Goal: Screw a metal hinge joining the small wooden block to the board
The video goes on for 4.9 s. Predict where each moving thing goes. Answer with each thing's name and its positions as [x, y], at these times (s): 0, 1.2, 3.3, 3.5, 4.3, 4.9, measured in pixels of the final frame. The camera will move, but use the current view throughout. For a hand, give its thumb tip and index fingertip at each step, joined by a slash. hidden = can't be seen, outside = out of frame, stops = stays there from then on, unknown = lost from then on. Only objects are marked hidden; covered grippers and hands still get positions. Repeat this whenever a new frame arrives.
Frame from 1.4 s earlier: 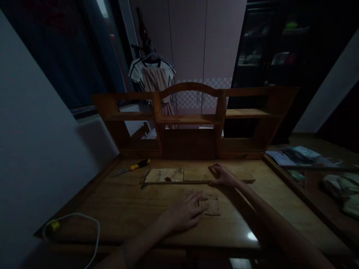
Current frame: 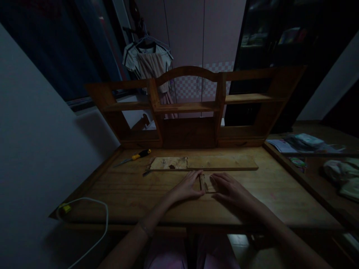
metal hinge: [146, 173] hidden [161, 165] [183, 166] [196, 156] [199, 161]
right hand: [216, 197]/[211, 177] [216, 185]/[210, 178] unknown

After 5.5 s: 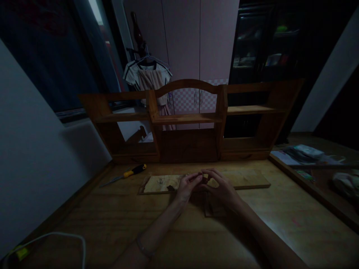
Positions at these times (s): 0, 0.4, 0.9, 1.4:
right hand: [203, 186]/[202, 172] [203, 187]/[203, 173] [206, 179]/[203, 175] [207, 178]/[206, 177]

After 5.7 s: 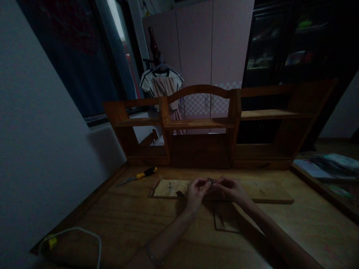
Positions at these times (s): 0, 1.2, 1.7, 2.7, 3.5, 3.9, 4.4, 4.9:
metal hinge: [211, 182] [214, 188] [212, 183] [219, 199] [222, 198] stops
left hand: [211, 183]/[208, 183] [214, 187]/[212, 186] [210, 184]/[208, 184] [220, 217]/[216, 185] [219, 200]/[220, 197] [220, 201]/[221, 197] [220, 200]/[221, 199] [220, 201]/[221, 200]
right hand: [216, 186]/[218, 188] [218, 187]/[215, 186] [215, 187]/[218, 186] [221, 196]/[220, 195] [223, 194]/[223, 194] [223, 194]/[223, 194] [229, 199]/[226, 199] [227, 199]/[225, 200]

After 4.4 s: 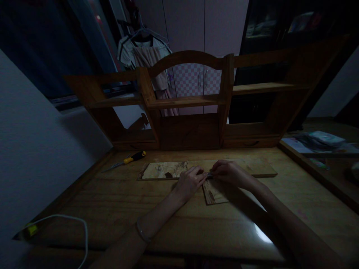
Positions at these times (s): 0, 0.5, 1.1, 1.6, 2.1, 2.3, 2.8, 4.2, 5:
left hand: [206, 178]/[208, 177] [207, 179]/[208, 178] [205, 180]/[207, 179] [205, 178]/[204, 176] [205, 179]/[206, 176] [198, 172]/[200, 168] [122, 154]/[122, 155] [205, 170]/[205, 168] [205, 174]/[211, 172]

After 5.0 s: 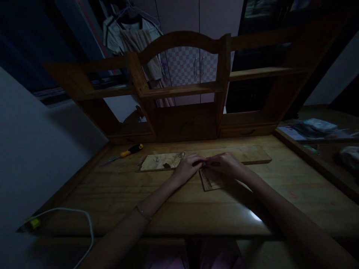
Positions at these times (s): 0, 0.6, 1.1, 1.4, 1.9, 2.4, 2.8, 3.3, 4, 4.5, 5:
yellow and black screwdriver: [126, 153] [126, 153] [124, 153] [118, 122] [235, 66] [214, 130] [209, 137] [204, 138] stops
left hand: [203, 163]/[208, 161] [196, 154]/[202, 153] [196, 155]/[200, 151] unknown
right hand: [210, 165]/[206, 165] [179, 126]/[179, 130] [126, 154]/[127, 149] [123, 133]/[126, 125] [257, 56]/[260, 44] [214, 125]/[218, 123] [207, 129]/[214, 128] [198, 129]/[198, 120] [201, 124]/[195, 118] [200, 122]/[197, 117] [200, 123]/[200, 119]

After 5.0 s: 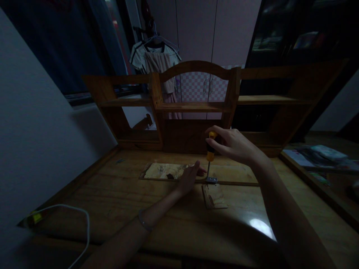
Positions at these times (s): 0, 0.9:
left hand: [197, 162]/[206, 172] [211, 182]/[207, 177]

